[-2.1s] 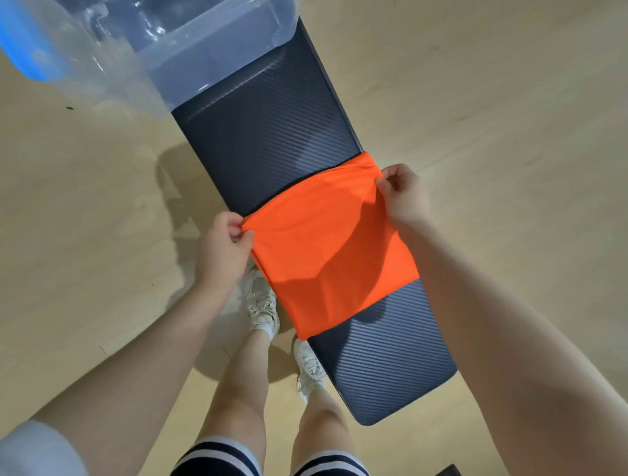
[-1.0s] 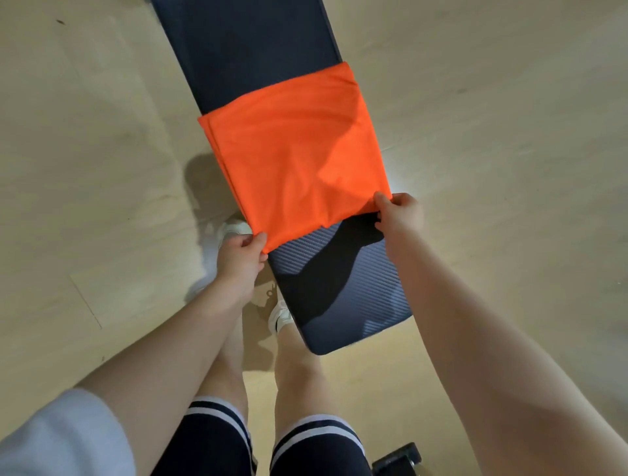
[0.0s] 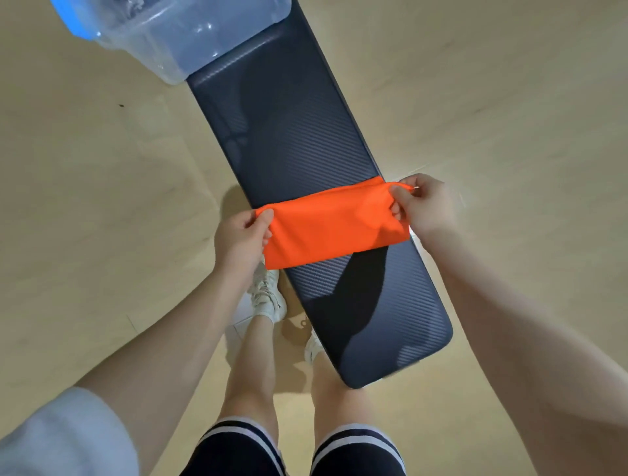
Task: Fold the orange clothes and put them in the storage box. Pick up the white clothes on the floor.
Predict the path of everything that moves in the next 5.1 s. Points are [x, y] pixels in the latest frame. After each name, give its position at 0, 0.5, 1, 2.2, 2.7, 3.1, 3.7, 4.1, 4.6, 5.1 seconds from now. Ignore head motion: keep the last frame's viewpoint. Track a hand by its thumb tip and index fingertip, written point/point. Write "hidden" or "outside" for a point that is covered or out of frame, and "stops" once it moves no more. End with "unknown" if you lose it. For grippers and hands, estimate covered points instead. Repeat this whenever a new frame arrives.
orange garment: [332, 226] [323, 213] [325, 221] outside outside outside outside outside hidden hidden
left hand: [266, 211]/[271, 229] [302, 254]/[293, 215] [277, 227]/[268, 232] outside outside [172, 30]/[181, 12] outside outside/[308, 475] outside [364, 368]/[368, 367]
right hand: [393, 189]/[392, 192] [327, 249]/[332, 214] [379, 208]/[390, 207] outside outside outside [165, 65]/[195, 85] outside outside [358, 358]/[358, 358]

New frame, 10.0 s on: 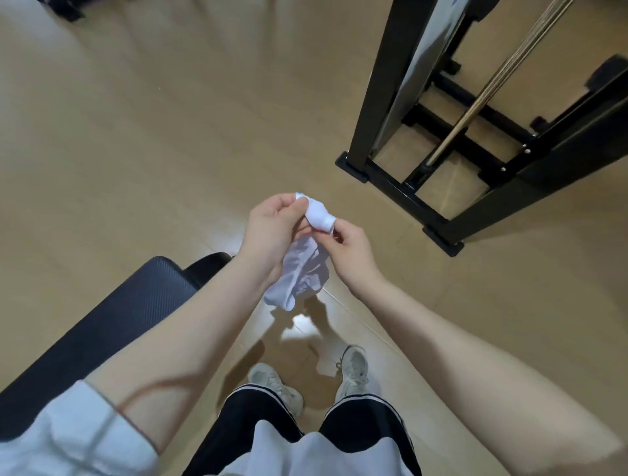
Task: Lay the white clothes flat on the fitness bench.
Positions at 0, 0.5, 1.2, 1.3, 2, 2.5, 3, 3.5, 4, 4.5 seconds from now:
white NASA tank top: [302, 255] [322, 251] [324, 254] [316, 258] [272, 271] [275, 287] [287, 216] [301, 197] [306, 183] [245, 214]
left hand: [303, 200]/[311, 203] [330, 246]/[317, 228] [317, 201]/[323, 211] [318, 197]/[322, 207] [246, 222]/[232, 217] [253, 239]/[249, 250] [258, 168]/[260, 176] [238, 167]/[239, 155] [244, 115]/[243, 111] [158, 164]/[160, 169]
right hand: [314, 230]/[316, 241] [343, 211]/[327, 211] [340, 211]/[329, 203] [335, 229]/[321, 215] [294, 247]/[297, 261] [287, 253]/[299, 262] [327, 168]/[325, 170] [381, 185]/[375, 187] [376, 162]/[369, 164] [283, 244]/[279, 242]

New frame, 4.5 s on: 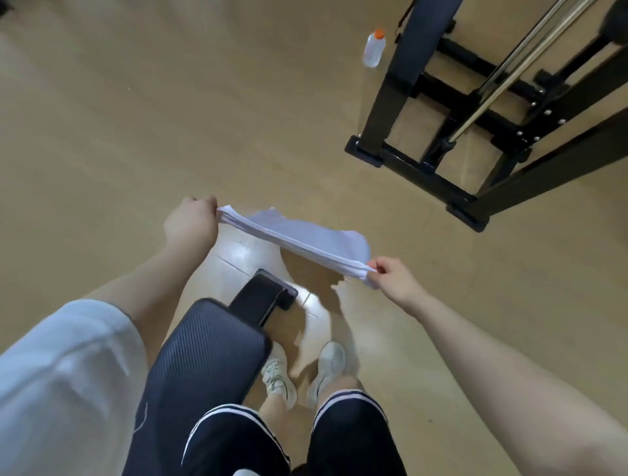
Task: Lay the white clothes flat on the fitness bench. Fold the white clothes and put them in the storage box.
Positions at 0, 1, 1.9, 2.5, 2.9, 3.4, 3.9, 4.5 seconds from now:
white NASA tank top: [299, 240] [177, 414] [156, 452] [156, 452] [164, 461] [166, 468] [153, 467] [150, 453]
left hand: [206, 208]/[207, 211] outside outside outside outside outside outside [234, 435]/[237, 425]
right hand: [370, 278]/[370, 280] outside outside [231, 434]/[229, 443] [232, 435]/[230, 443] [247, 456]/[244, 459] [226, 440]/[226, 441] [278, 364]/[280, 359]

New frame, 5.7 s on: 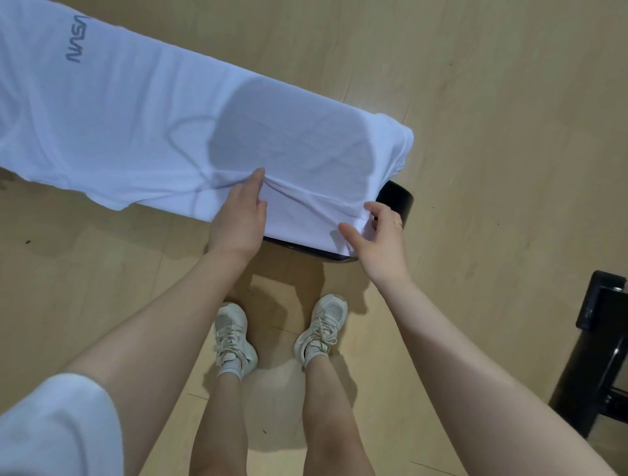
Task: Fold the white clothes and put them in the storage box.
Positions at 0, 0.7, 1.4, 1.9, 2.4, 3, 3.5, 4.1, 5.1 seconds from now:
white NASA tank top: [201, 137] [194, 133] [167, 118] [136, 102] [161, 122] [157, 107] [198, 142] [165, 89] [162, 103]
left hand: [257, 194]/[256, 165] [142, 201]/[137, 202] [52, 160]/[61, 169] outside [93, 173]/[87, 167] [125, 60]/[149, 77] [211, 71]/[211, 91] [122, 18]/[118, 22] [241, 164]/[256, 151]
right hand: [343, 222]/[361, 206] [244, 227]/[242, 228] [119, 168]/[134, 178] [105, 109]/[128, 106] [172, 232]/[148, 203] [218, 79]/[221, 84] [259, 83]/[262, 103] [310, 116]/[299, 94] [358, 137]/[373, 148]

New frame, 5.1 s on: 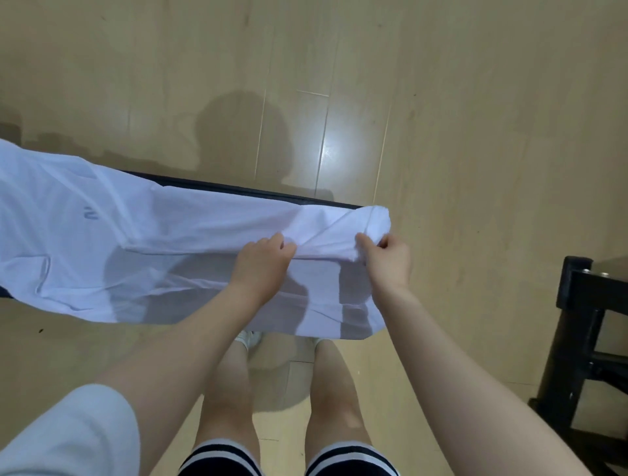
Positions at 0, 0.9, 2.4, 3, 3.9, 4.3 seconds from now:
white NASA tank top: [191, 250] [222, 250] [179, 249] [120, 277] [108, 270] [118, 270]
left hand: [262, 273]/[275, 263] [301, 212]/[291, 210] [151, 236]/[132, 215] [45, 273]/[30, 260] [9, 239]/outside [18, 286]/[21, 290]
right hand: [361, 239]/[377, 254] [402, 246]/[399, 257] [223, 247]/[237, 210] [56, 179]/[76, 158] [67, 205]/[70, 200] outside/[2, 202]

